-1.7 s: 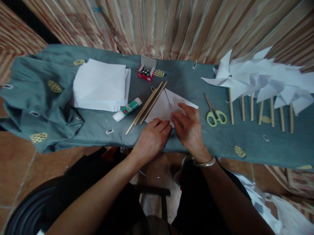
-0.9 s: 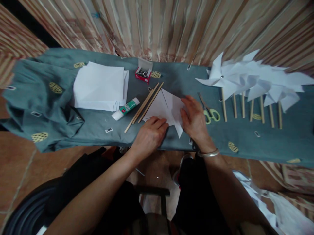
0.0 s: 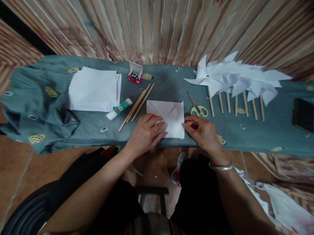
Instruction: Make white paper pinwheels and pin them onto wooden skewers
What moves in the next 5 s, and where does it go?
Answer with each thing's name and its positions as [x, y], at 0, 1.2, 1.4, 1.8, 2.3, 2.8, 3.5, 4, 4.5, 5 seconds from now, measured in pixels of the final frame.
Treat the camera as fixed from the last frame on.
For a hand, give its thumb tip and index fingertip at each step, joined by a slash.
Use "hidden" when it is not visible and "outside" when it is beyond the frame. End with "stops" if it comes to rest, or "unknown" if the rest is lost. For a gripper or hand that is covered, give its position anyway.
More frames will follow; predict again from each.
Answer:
left hand: [163, 132]/[166, 125] [165, 140]/[169, 132] [164, 140]/[169, 134] [164, 140]/[166, 137] [163, 140]/[165, 140] [164, 140]/[164, 140] [163, 140]/[164, 141] [163, 142]/[163, 142] [163, 141]/[164, 141] [153, 129]/[158, 127]
right hand: [183, 124]/[183, 120] [170, 129]/[170, 129] [169, 128]/[168, 129] [168, 127]/[168, 129] [168, 126]/[168, 128] [168, 127]/[166, 128] [168, 130]/[158, 124] [166, 134]/[159, 124] [175, 113]/[171, 103] [184, 120]/[181, 115]

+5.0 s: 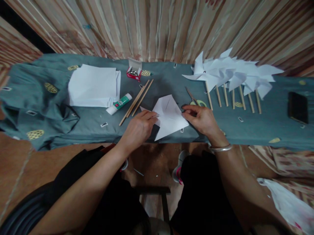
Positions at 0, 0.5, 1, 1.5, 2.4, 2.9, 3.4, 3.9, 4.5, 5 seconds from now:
left hand: [153, 122]/[158, 121] [165, 137]/[167, 133] [160, 134]/[161, 133] [158, 135]/[159, 134] [159, 136]/[165, 129] [160, 137]/[164, 131] [159, 138]/[163, 133] stops
right hand: [183, 113]/[181, 110] [181, 129]/[178, 128] [182, 131]/[174, 123] [176, 133]/[172, 133] [167, 121]/[166, 123] [166, 120]/[164, 122] [165, 120]/[164, 120] [165, 120]/[164, 122] [166, 120]/[160, 120] [168, 130]/[157, 120]

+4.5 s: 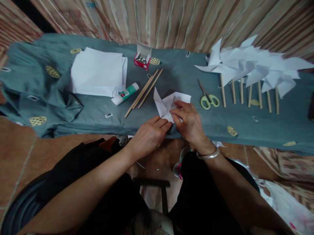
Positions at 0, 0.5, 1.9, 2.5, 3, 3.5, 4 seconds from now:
white paper pinwheel: [170, 110] [170, 109] [175, 112] [181, 118] [178, 115] stops
left hand: [167, 131]/[171, 128] [166, 131]/[169, 128] [161, 125]/[168, 120] [164, 117]/[176, 112] [177, 133]/[177, 131] [176, 132]/[174, 133] [175, 132]/[175, 132]
right hand: [174, 114]/[168, 114] [176, 124]/[165, 113] [190, 100]/[186, 90] [199, 119]/[199, 113] [195, 125]/[195, 120] [196, 136]/[189, 126] [192, 137]/[190, 126]

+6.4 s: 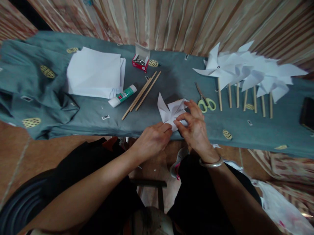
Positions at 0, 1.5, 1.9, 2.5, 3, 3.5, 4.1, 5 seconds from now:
white paper pinwheel: [172, 116] [172, 115] [173, 116] [171, 117] [170, 115] [170, 113] [172, 111] [167, 99]
left hand: [169, 135]/[169, 137] [171, 137]/[172, 137] [171, 135]/[172, 135] [166, 123]/[170, 123] [157, 121]/[158, 121] [153, 123]/[149, 113] [172, 112]/[172, 111] [173, 107]/[167, 100]
right hand: [176, 121]/[175, 121] [175, 123]/[169, 122] [177, 125]/[168, 119] [179, 125]/[169, 120] [180, 128]/[171, 119] [178, 124]/[169, 120] [181, 122]/[170, 116] [161, 127]/[167, 105]

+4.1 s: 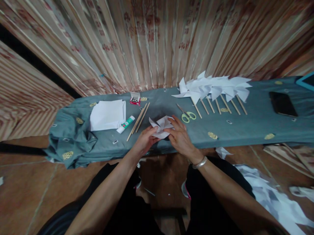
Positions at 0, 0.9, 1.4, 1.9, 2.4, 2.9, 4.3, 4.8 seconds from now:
white paper pinwheel: [161, 127] [154, 120] [151, 121] [153, 122] [154, 122] stops
left hand: [159, 127]/[161, 126] [156, 123]/[154, 120] [154, 124]/[151, 121] [155, 124]/[152, 121] [156, 125]/[153, 122] [157, 125]/[154, 123] stops
right hand: [171, 133]/[163, 131] [155, 139]/[155, 123] [155, 137]/[153, 124] [158, 131]/[154, 124] [159, 129]/[160, 129] [160, 129]/[161, 130] stops

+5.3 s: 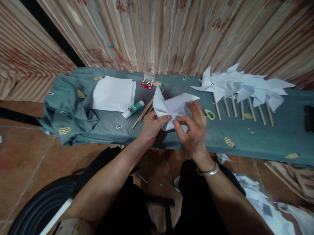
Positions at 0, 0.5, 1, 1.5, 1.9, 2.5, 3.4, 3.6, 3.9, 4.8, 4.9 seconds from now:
white paper pinwheel: [172, 113] [160, 104] [91, 77] [83, 75] [81, 75] [86, 75] [105, 79] [119, 81] [132, 82] [141, 88] [143, 89]
small metal thumbtack: hidden hidden hidden hidden hidden hidden [169, 107] [168, 112] [170, 113] [169, 117] [169, 116]
left hand: [174, 117]/[170, 114] [160, 108]/[155, 105] [97, 80]/[94, 82] [84, 78]/[87, 81] [83, 77]/[85, 80] [88, 77]/[89, 80] [110, 82]/[108, 85] [124, 85]/[121, 86] [135, 86]/[130, 85] [144, 92]/[139, 90] [145, 93]/[140, 91]
right hand: [175, 122]/[176, 124] [190, 116]/[189, 112] [160, 106]/[158, 107] [147, 85]/[146, 84] [146, 85]/[146, 85] [146, 83]/[146, 85] [169, 108]/[168, 110] [170, 113]/[167, 114] [171, 113]/[171, 116] [170, 117]/[169, 118] [171, 117]/[169, 118]

